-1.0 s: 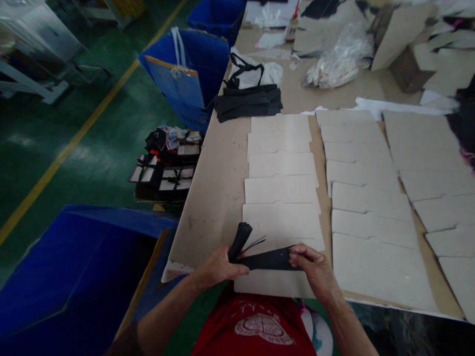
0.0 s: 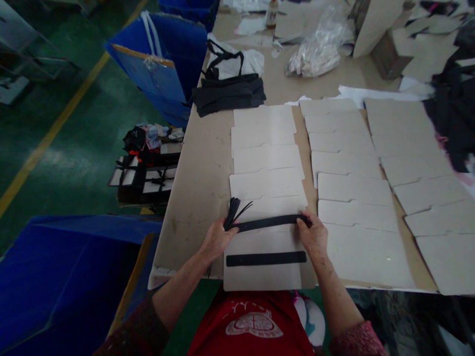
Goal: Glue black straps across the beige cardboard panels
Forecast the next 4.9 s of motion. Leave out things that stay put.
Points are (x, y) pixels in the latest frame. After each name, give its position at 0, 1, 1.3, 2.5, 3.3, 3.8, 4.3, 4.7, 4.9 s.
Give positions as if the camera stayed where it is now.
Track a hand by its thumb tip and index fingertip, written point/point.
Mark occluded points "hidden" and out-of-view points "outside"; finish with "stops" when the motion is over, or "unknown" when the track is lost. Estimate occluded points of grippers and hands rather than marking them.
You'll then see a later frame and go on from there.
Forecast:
bundle of black straps: (230, 218) (234, 225) (230, 216) (233, 213) (239, 215) (238, 216) (224, 246) (232, 245) (229, 234)
black strap: hidden hidden hidden hidden hidden hidden hidden (251, 219) (254, 232)
left hand: (236, 229)/(237, 223) (238, 235)/(240, 228) (235, 228)/(234, 222) (235, 225)/(231, 217) (243, 222)/(235, 221) (242, 223)/(237, 222) (237, 225)/(245, 235) (245, 223)/(254, 238) (248, 234)/(246, 237)
right hand: (299, 218)/(300, 212) (299, 219)/(301, 212) (298, 219)/(301, 212) (298, 219)/(300, 213) (295, 217)/(296, 217) (294, 218)/(296, 218) (254, 221)/(251, 208) (262, 218)/(260, 221) (275, 221)/(274, 221)

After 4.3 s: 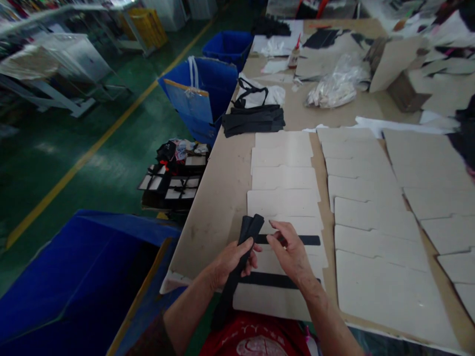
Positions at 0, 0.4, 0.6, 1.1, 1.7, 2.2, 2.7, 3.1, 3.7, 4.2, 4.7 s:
bundle of black straps: (240, 257) (248, 257) (246, 246) (257, 237) (246, 206) (248, 203) stops
black strap: hidden (269, 233) (272, 245) (286, 240) (286, 208) (284, 205) stops
left hand: (255, 238)/(261, 250) (262, 237)/(268, 254) (265, 248)/(262, 252) (269, 255)/(264, 252) (255, 217)/(254, 215) (256, 212)/(255, 209) (256, 211)/(254, 208) (256, 214)/(257, 211) (252, 211)/(251, 209) stops
right hand: (271, 236)/(269, 223) (279, 234)/(277, 237) (292, 239)/(290, 239) (302, 230)/(299, 229) (311, 206)/(313, 206) stops

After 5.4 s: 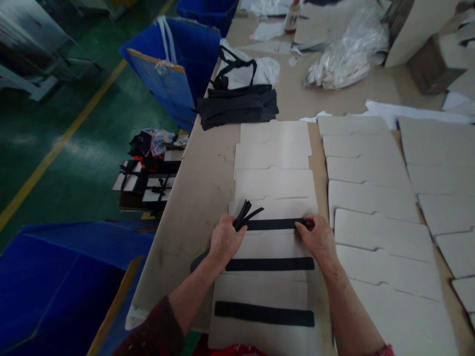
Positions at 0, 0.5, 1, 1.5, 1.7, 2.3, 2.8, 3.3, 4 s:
bundle of black straps: (242, 218) (236, 218) (231, 242) (230, 228) (233, 225) (232, 182) stops
black strap: hidden hidden (251, 216) (257, 237) (259, 233) (272, 190) stops
left hand: (243, 226)/(238, 224) (242, 224)/(238, 225) (246, 229)/(253, 242) (241, 244)/(237, 244) (242, 248)/(238, 246) (239, 198)/(236, 201) (241, 199)/(240, 198) (240, 198)/(243, 193) (241, 196)/(243, 192)
right hand: (298, 221)/(304, 220) (301, 222)/(304, 218) (257, 219)/(257, 209) (276, 225)/(271, 225) (281, 221)/(282, 216) (306, 186)/(311, 184) stops

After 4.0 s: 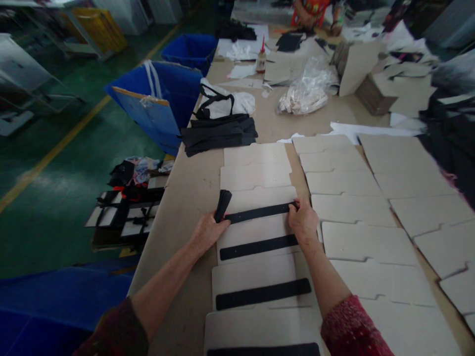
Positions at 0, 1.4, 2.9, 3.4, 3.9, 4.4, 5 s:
bundle of black straps: (222, 207) (225, 203) (233, 203) (205, 245) (191, 251) (203, 242) (213, 192)
black strap: hidden hidden hidden hidden hidden (238, 208) (250, 197)
left hand: (228, 221)/(231, 216) (227, 215)/(226, 213) (230, 215)/(223, 206) (226, 217)/(234, 225) (214, 220)/(228, 232) (225, 223)/(232, 225) (227, 205)/(221, 209)
right hand: (293, 206)/(294, 201) (292, 207)/(291, 203) (285, 208)/(282, 205) (246, 210)/(248, 198) (213, 215)/(217, 201) (251, 201)/(257, 206) (273, 190)/(278, 195)

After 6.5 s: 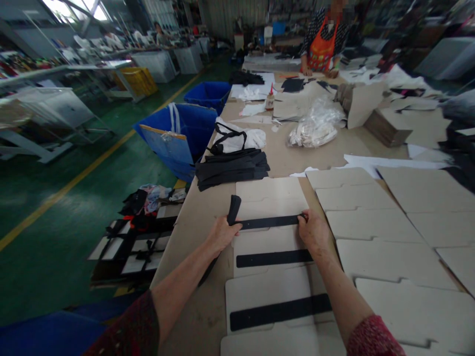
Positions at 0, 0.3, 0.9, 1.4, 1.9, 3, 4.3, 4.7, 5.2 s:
bundle of black straps: (232, 213) (238, 220) (233, 209) (235, 210) (243, 211) (229, 264) (231, 274) (237, 267) (244, 251)
black strap: hidden hidden hidden hidden hidden hidden (251, 261) (254, 253) (256, 253)
left hand: (240, 226)/(242, 224) (241, 232)/(242, 231) (238, 223)/(236, 222) (237, 223)/(236, 222) (241, 221)/(240, 222) (252, 236)/(259, 246) (253, 257)/(261, 266) (258, 247)/(262, 257) (259, 240)/(269, 251)
right hand: (300, 217)/(301, 213) (300, 216)/(302, 214) (301, 217)/(301, 217) (301, 217)/(300, 217) (299, 216)/(297, 216) (251, 228)/(248, 214) (269, 245)/(266, 238) (269, 245)/(267, 232) (274, 241)/(274, 228)

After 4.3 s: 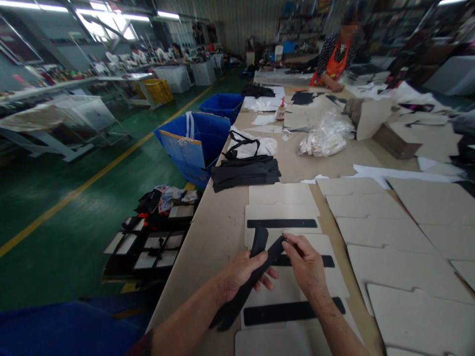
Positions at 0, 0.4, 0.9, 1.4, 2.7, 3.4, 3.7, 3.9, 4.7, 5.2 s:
bundle of black straps: (249, 267) (254, 262) (261, 247) (262, 246) (243, 223) (243, 203) (244, 202) (245, 202) (245, 201) (244, 194)
black strap: (267, 257) (270, 249) (273, 250) (273, 249) (277, 221) (279, 198) stops
left hand: (271, 251)/(276, 263) (275, 243)/(276, 255) (276, 236)/(284, 249) (277, 238)/(282, 251) (264, 226)/(260, 227) (260, 200)/(256, 197) (259, 200)/(255, 197) (259, 200)/(256, 198) (258, 197)/(256, 196) (255, 195)/(253, 196)
right hand: (284, 243)/(281, 237) (284, 243)/(283, 230) (290, 238)/(289, 228) (288, 241)/(288, 228) (302, 210)/(307, 213) (304, 195)/(306, 194) stops

